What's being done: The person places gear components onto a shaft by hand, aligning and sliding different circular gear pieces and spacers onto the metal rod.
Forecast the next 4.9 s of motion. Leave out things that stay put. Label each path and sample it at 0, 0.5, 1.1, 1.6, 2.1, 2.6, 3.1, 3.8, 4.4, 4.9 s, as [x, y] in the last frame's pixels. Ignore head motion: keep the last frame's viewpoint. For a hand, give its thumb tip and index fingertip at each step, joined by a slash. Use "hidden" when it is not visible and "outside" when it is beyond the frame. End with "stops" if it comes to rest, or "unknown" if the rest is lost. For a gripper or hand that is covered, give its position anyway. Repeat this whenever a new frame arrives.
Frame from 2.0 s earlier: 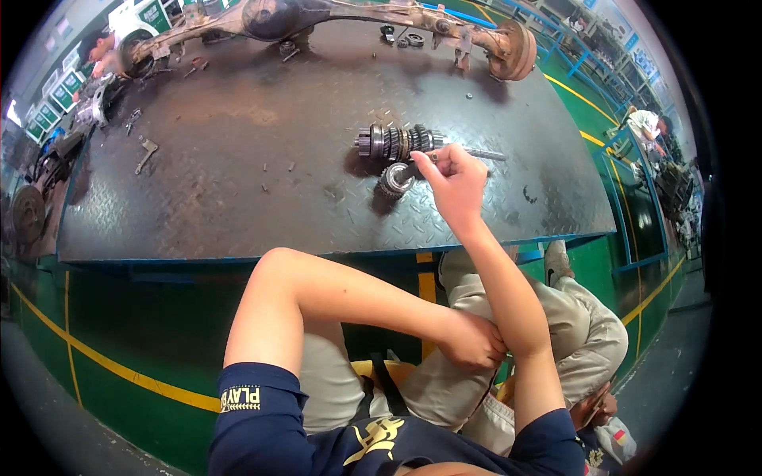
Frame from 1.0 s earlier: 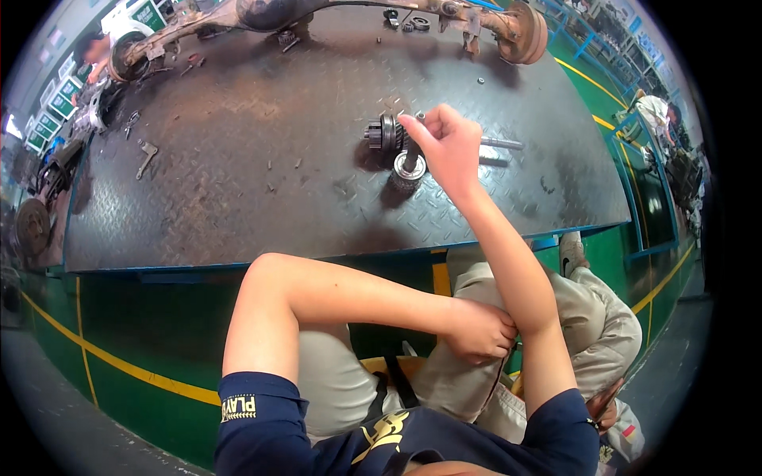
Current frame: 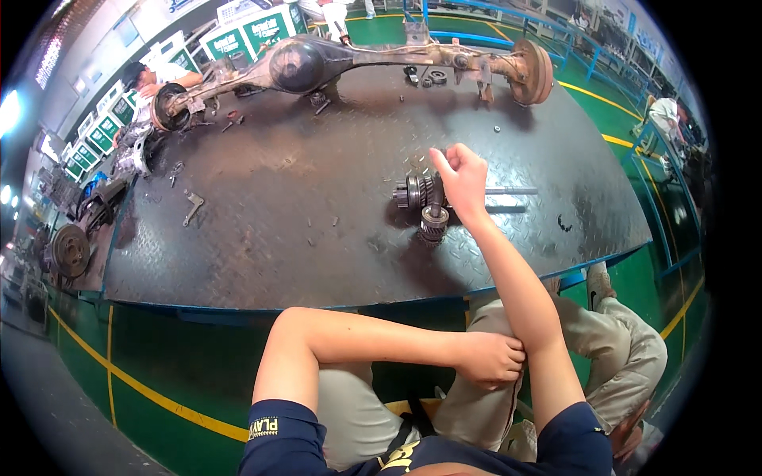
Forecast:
slim metal gear shaft with bearing: [436, 207] [443, 212] [447, 216] [441, 222] [438, 225] [428, 229] [421, 231] [430, 213] [438, 210] [429, 223]
left hand: [495, 387]/[509, 375] [503, 389]/[520, 378] [518, 390]/[535, 383] [519, 391]/[534, 384] [514, 391]/[534, 383] [511, 391]/[531, 383] [503, 387]/[525, 378] [485, 384]/[513, 374] [502, 391]/[527, 380] [517, 390]/[532, 382]
right hand: [434, 152]/[449, 165] [458, 163]/[474, 178] [469, 182]/[483, 197] [454, 200]/[470, 212] [445, 202]/[457, 212] [422, 212]/[433, 210] [411, 204]/[420, 197] [422, 170]/[430, 171] [455, 181]/[459, 182] [442, 215]/[445, 205]

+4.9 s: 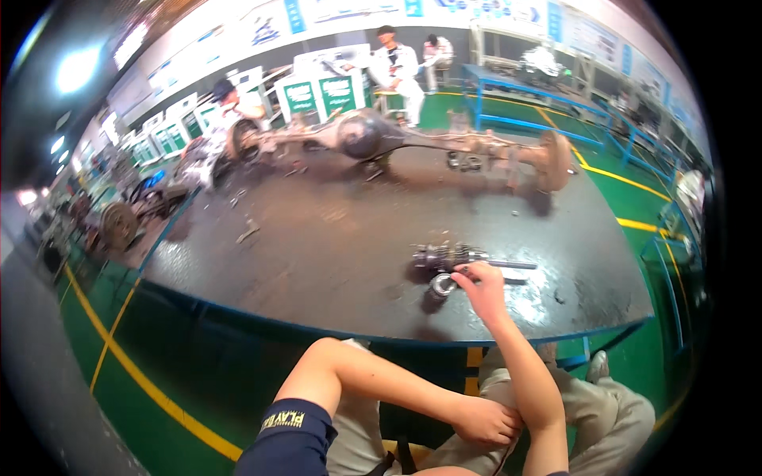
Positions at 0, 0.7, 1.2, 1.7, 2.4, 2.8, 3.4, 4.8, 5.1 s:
slim metal gear shaft with bearing: [444, 284] [457, 274] [483, 271] [462, 282] [452, 268] [452, 268] [451, 270] [454, 280] [447, 279]
left hand: [494, 445]/[510, 440] [498, 432]/[521, 429] [503, 428]/[530, 431] [494, 432]/[520, 440] [486, 430]/[519, 436] [489, 431]/[520, 440] [473, 433]/[516, 436] [491, 435]/[523, 442] [496, 437]/[523, 442]
right hand: [455, 278]/[460, 270] [455, 260]/[457, 245] [495, 254]/[499, 242] [472, 281]/[477, 268] [471, 254]/[472, 244] [481, 258]/[475, 244] [467, 239]/[459, 219] [477, 280]/[477, 259] [469, 286]/[464, 267]

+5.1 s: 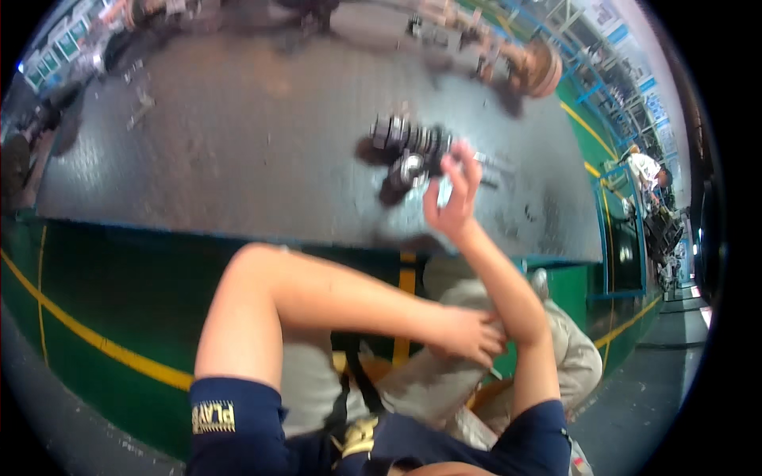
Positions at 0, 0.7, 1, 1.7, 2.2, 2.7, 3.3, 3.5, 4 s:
slim metal gear shaft with bearing: [416, 170] [402, 181] [425, 166] [440, 170] [435, 169] [428, 169] stops
left hand: [459, 356]/[489, 365] [442, 349]/[481, 360] [440, 347]/[482, 359] [440, 352]/[486, 367] [439, 353]/[484, 368] [443, 354]/[484, 369] [440, 353]/[484, 366] stops
right hand: [441, 182]/[446, 160] [418, 151]/[413, 107] [449, 145]/[463, 109] [480, 162]/[493, 141] [472, 164]/[486, 139] [460, 170]/[473, 139] [461, 152]/[475, 134] [460, 150]/[471, 136] [466, 145]/[469, 136]

